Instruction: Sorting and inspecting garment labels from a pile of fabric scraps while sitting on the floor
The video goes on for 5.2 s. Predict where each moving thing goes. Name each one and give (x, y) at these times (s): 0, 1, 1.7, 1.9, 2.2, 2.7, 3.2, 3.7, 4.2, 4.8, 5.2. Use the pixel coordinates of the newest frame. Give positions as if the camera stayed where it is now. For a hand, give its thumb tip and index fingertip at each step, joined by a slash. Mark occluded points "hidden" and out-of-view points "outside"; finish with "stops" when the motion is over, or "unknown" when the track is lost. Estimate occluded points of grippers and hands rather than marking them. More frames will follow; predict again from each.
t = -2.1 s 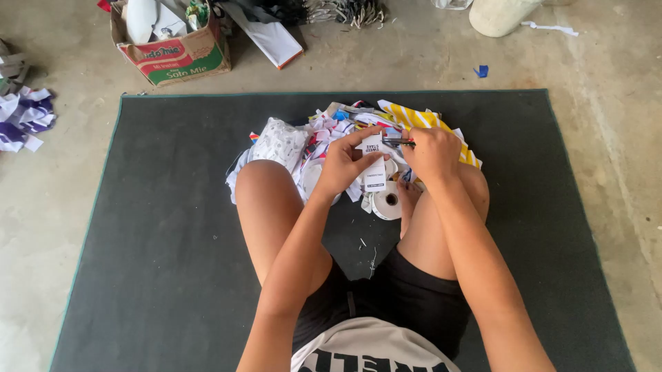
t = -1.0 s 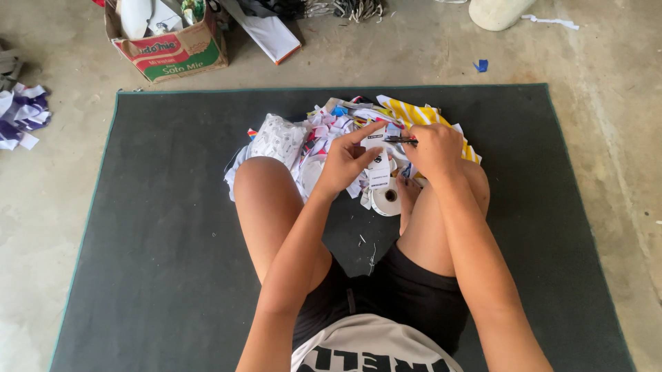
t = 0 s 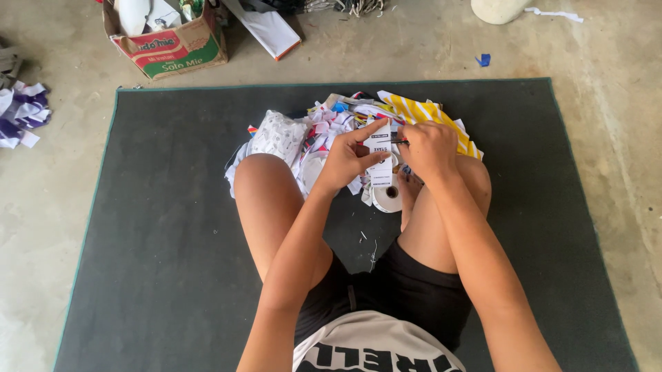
black thread snips: (399, 142) (395, 141) (393, 142) (393, 141) (392, 141) (393, 141) (393, 142) (392, 141) (418, 128) (424, 113) (420, 119)
long white printed label strip: (381, 157) (380, 156) (380, 156) (380, 156) (380, 155) (381, 155) (381, 156) (381, 156) (375, 141) (381, 139) (381, 138)
short white cut labels: hidden hidden hidden hidden hidden hidden hidden hidden (376, 174) (350, 157) (327, 169)
left hand: (388, 155)/(389, 116) (384, 155)/(385, 118) (385, 154)/(385, 116) (384, 154)/(383, 118) (383, 154)/(382, 118) (386, 153)/(385, 115) (388, 154)/(386, 115) (389, 153)/(387, 113) (382, 157)/(380, 116) (354, 151)/(355, 134) (320, 163)/(323, 153)
right hand: (403, 136)/(413, 146) (405, 141)/(410, 141) (407, 138)/(411, 144) (406, 138)/(411, 144) (405, 140)/(409, 142) (402, 140)/(407, 141) (403, 136)/(406, 143) (404, 140)/(406, 142) (394, 126)/(395, 133) (402, 126)/(405, 125) (402, 128)/(407, 127)

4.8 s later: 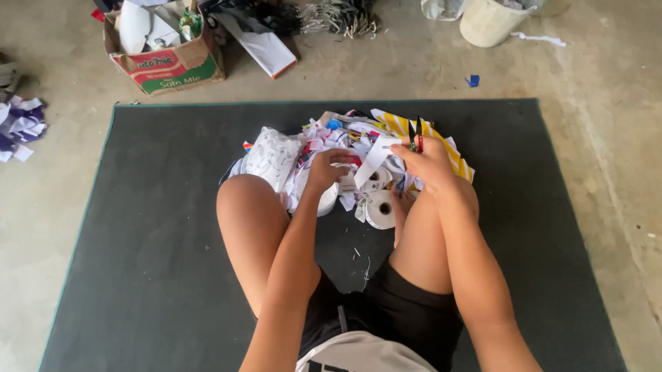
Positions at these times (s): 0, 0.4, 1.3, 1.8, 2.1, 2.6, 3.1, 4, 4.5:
black thread snips: (416, 135) (413, 140) (395, 144) (382, 156) (380, 161) (398, 145) (397, 145) (390, 153) (386, 156)
long white printed label strip: (374, 159) (374, 158) (372, 156) (361, 160) (351, 166) (356, 162) (366, 171) (368, 166) (364, 171)
short white cut labels: (344, 176) (322, 186) hidden hidden hidden hidden hidden hidden hidden
left hand: (349, 170)/(349, 153) (315, 180)/(318, 171) (365, 151)/(361, 136) (350, 151)/(346, 135) (349, 159)/(341, 137) (356, 165)/(351, 131) (364, 170)/(363, 140) (366, 160)/(366, 141) (365, 170)/(365, 144)
right hand: (395, 147)/(398, 146) (395, 148)/(400, 147) (378, 154)/(380, 154) (366, 174)/(370, 168) (364, 177)/(367, 173) (381, 152)/(398, 162) (377, 159)/(378, 157) (385, 159)/(401, 162) (388, 155)/(398, 162)

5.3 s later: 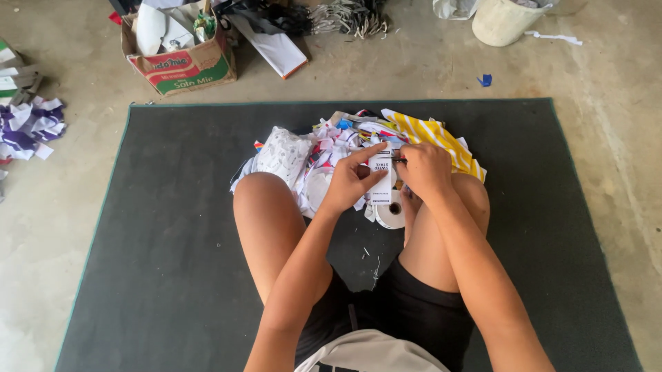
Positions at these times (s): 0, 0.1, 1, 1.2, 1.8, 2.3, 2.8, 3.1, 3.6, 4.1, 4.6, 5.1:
black thread snips: (397, 159) (397, 158) (397, 159) (397, 159) (397, 159) (397, 159) (395, 159) (395, 158) (401, 150) (426, 138) (486, 123) (495, 113)
long white printed label strip: (381, 174) (381, 173) (380, 174) (381, 175) (381, 175) (381, 176) (382, 175) (382, 175) (376, 169) (386, 172) (423, 160) (421, 151)
short white cut labels: hidden hidden hidden hidden hidden hidden hidden hidden hidden hidden (374, 235) (357, 243)
left hand: (384, 173)/(385, 144) (383, 173)/(384, 144) (383, 173)/(384, 144) (384, 172)/(385, 144) (385, 173)/(386, 144) (386, 173)/(387, 145) (385, 173)/(386, 144) (385, 173)/(386, 145) (380, 169)/(378, 136) (389, 179)/(390, 145) (390, 226)/(411, 201) (370, 232)/(391, 204)
right hand: (402, 164)/(409, 163) (403, 164)/(409, 162) (400, 165)/(406, 160) (402, 163)/(407, 160) (402, 163)/(409, 163) (403, 164)/(408, 161) (402, 163)/(406, 161) (401, 163)/(405, 160) (400, 153)/(409, 156) (404, 143)/(387, 133) (465, 115)/(440, 113) (473, 101)/(450, 99)

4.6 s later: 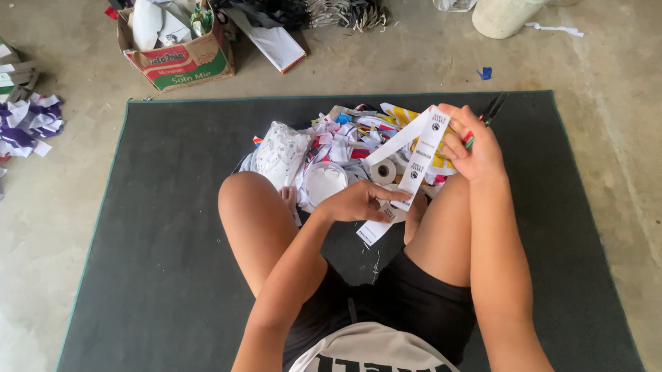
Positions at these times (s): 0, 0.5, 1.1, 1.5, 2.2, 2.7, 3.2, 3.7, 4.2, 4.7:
black thread snips: (487, 115) (496, 105) (478, 109) (474, 109) (464, 113) (454, 111) (452, 92) stops
long white printed label strip: (424, 153) (421, 144) (423, 127) (423, 131) (410, 138) (410, 133) (402, 147) (401, 153) (404, 134) (401, 142)
short white cut labels: (374, 228) (358, 237) (345, 178) (324, 177) (331, 183) hidden hidden hidden hidden hidden
left hand: (390, 219)/(412, 195) (370, 226)/(391, 198) (351, 176)/(351, 168) (325, 172)/(324, 171) (335, 194)/(329, 179) (408, 149)/(403, 115) (393, 165)/(394, 121) (394, 178)/(401, 156) (387, 161)/(391, 139) (389, 168)/(394, 143)
right hand: (466, 107)/(441, 105) (474, 92)/(451, 91) (448, 102)/(429, 98) (443, 110)/(430, 105) (436, 112)/(420, 107) (428, 114)/(412, 112) (425, 92)/(412, 91) stops

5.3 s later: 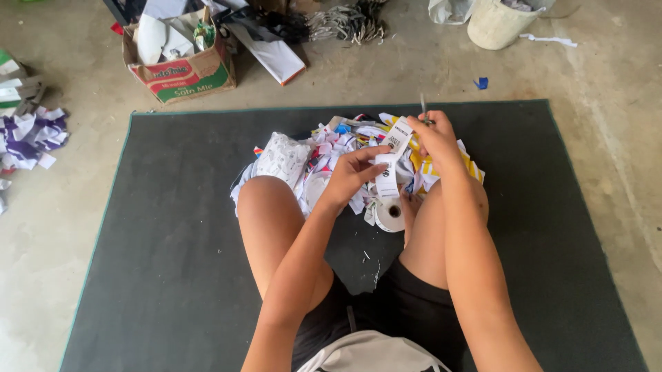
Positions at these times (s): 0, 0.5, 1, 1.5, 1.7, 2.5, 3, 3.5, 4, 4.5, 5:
black thread snips: (425, 113) (419, 112) (417, 139) (399, 152) (396, 152) (393, 150) (392, 150) (391, 151) stops
long white printed label strip: (392, 153) (372, 166) (373, 163) (381, 167) stops
left hand: (386, 167)/(388, 147) (373, 157)/(368, 133) (375, 160)/(373, 132) (384, 167)/(384, 141) stops
right hand: (410, 118)/(420, 118) (416, 116)/(416, 116) (427, 117)/(415, 150) (409, 131)/(412, 156) (406, 130)/(409, 158) (404, 130)/(406, 157) (404, 130)/(406, 157) (403, 130)/(405, 157) (401, 131)/(404, 156) stops

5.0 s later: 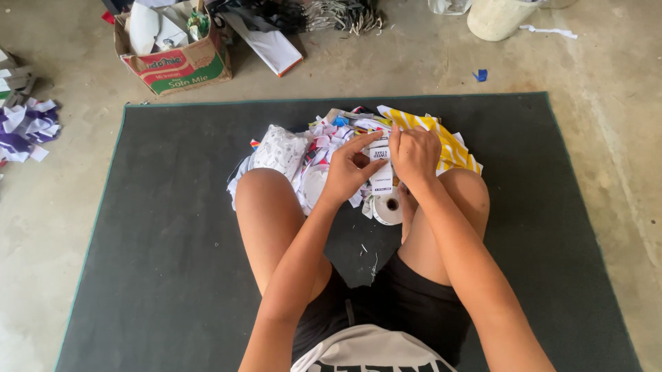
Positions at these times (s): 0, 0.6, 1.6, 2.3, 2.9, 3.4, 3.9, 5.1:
black thread snips: (385, 146) (411, 132) (456, 115) (454, 116) (424, 128) (430, 122) (430, 123) (408, 131)
long white printed label strip: (381, 162) (373, 137) (406, 138) (404, 140) (391, 156) (392, 174) (393, 160) (365, 168)
short white cut labels: hidden (378, 169) (339, 174) (326, 178) hidden hidden hidden hidden
left hand: (384, 161)/(382, 133) (379, 159)/(373, 129) (335, 164)/(328, 148) (331, 185)/(319, 169) (390, 172)/(378, 137) (389, 181)/(382, 139) (393, 179)/(392, 158) (368, 164)/(361, 137)
right hand: (395, 126)/(401, 150) (397, 128)/(384, 114) (431, 102)/(413, 105) (427, 107)/(413, 108) (395, 128)/(381, 127) (400, 124)/(385, 124) (400, 123)/(384, 122) (407, 136)/(405, 130)

